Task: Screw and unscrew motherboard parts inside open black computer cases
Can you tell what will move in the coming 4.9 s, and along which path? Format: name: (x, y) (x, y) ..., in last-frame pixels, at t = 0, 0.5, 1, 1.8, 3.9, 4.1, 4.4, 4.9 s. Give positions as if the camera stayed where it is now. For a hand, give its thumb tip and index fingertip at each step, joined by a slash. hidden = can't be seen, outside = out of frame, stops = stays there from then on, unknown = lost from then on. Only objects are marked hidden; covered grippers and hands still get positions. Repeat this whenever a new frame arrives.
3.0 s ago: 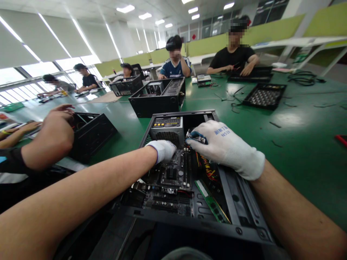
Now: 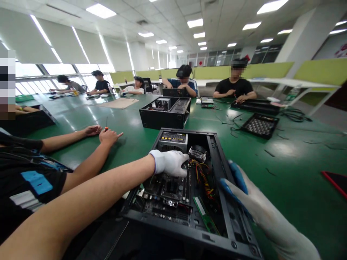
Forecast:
black computer case with dark motherboard: (187, 191) (171, 178) (132, 155) (96, 134) stops
large black computer case with blue motherboard: (165, 113) (165, 113) (165, 113) (163, 114) (199, 192) (199, 194) stops
left hand: (186, 174)/(185, 165) (157, 182)/(159, 184) (156, 188)/(162, 186) (156, 184)/(156, 185) (152, 238)/(155, 231) (156, 238)/(157, 230) (175, 237)/(159, 239) (173, 239)/(162, 234)
right hand: (222, 177)/(228, 158) (197, 162)/(195, 147) unknown

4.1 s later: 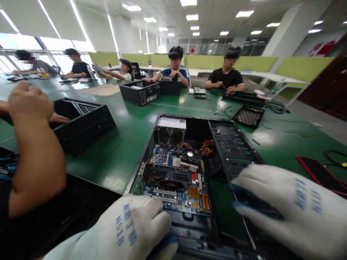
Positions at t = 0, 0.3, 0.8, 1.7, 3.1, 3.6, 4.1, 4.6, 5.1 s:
black CPU cooler fan: (189, 154) (189, 155) (187, 150) (195, 142) stops
left hand: (163, 238)/(160, 226) (181, 233)/(162, 235) (179, 234)/(165, 229) (186, 163)/(182, 162) (181, 166)/(180, 159) (181, 166)/(180, 159) (182, 166)/(181, 159) (180, 167)/(181, 159) (185, 169)/(185, 157)

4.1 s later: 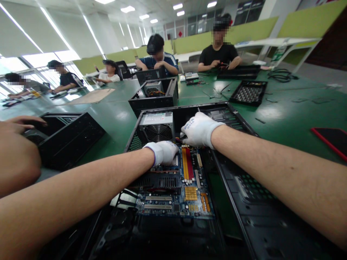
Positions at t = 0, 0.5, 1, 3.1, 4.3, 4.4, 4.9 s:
large black computer case with blue motherboard: (189, 183) (189, 183) (189, 183) (86, 158) (70, 138) stops
black computer case with red graphics card: (155, 95) (155, 95) (155, 95) (155, 95) (152, 112) (152, 118) (159, 159)
left hand: (176, 164)/(175, 157) (174, 166)/(175, 156) (179, 168)/(179, 153) (121, 227)/(128, 211) (139, 183)/(141, 182) (140, 183)/(141, 182) (128, 194)/(128, 183)
right hand: (182, 140)/(187, 136) (182, 140)/(187, 135) (181, 140)/(187, 135) (120, 126)/(125, 126) (150, 113)/(159, 109) (150, 120)/(160, 117) (180, 201)/(191, 202)

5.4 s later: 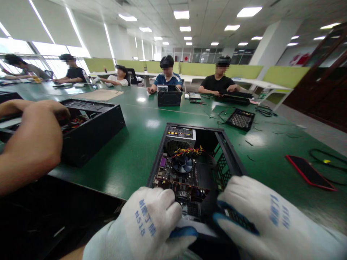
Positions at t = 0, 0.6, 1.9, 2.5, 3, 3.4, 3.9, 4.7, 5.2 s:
black computer case with red graphics card: (195, 181) (201, 186) (202, 184) stops
dark blue CPU cooler fan: (182, 164) (183, 163) (204, 161) (205, 156) (205, 157) (204, 157) (204, 158) (205, 158) (214, 165)
left hand: (193, 232)/(172, 224) (191, 229)/(172, 223) (193, 228)/(174, 222) (189, 224)/(173, 221) (187, 225)/(172, 224) (190, 224)/(173, 222) (189, 223)/(172, 221) (190, 226)/(172, 219) (185, 226)/(173, 217)
right hand: (223, 218)/(216, 203) (185, 174)/(176, 149) (212, 174)/(193, 153) (209, 166)/(200, 147) (203, 167)/(199, 148) (207, 170)/(201, 150) (209, 171)/(201, 152) (208, 166)/(197, 148) (206, 146)/(208, 144)

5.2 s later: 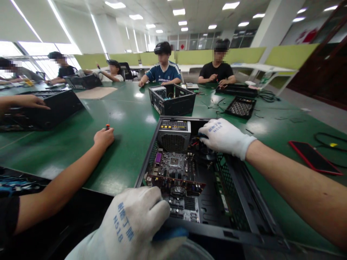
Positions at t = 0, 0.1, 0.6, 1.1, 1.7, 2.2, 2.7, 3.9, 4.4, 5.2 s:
black computer case with red graphics card: (198, 178) (199, 178) (198, 179) (198, 178) (197, 180) (192, 179) (192, 179) (192, 179) (192, 179) (189, 174)
left hand: (175, 226)/(163, 216) (176, 227)/(163, 217) (175, 222)/(166, 220) (179, 223)/(162, 223) (177, 182)/(178, 180) (173, 168)/(179, 161) (172, 165)/(179, 156) (176, 164)/(179, 157) (176, 167)/(178, 158) (182, 175)/(184, 158)
right hand: (201, 139)/(203, 136) (201, 135)/(205, 134) (195, 136)/(196, 135) (196, 142)/(199, 138) (200, 134)/(200, 131) (200, 135)/(199, 134) (200, 138)/(199, 135) (200, 138)/(199, 135) (200, 138)/(199, 135) (211, 135)/(209, 126)

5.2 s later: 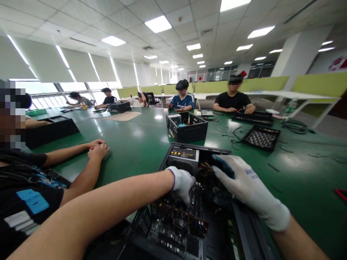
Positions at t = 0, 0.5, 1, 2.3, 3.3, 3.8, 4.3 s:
black computer case with red graphics card: (192, 206) (193, 194) hidden (96, 149) stops
black computer case with green motherboard: (187, 127) (187, 127) (187, 127) (191, 147) (180, 187) (183, 201) (181, 199)
turquoise CPU cooler fan: (182, 126) (182, 126) (182, 126) (182, 126) (182, 126) (181, 184) (191, 176)
left hand: (188, 206)/(192, 187) (169, 210)/(167, 211) (121, 163)/(130, 163) (151, 200)/(152, 202) (145, 214)/(144, 218) (140, 227)/(138, 232) (139, 227)/(137, 233)
right hand: (216, 168)/(215, 158) (231, 189)/(230, 174) unknown

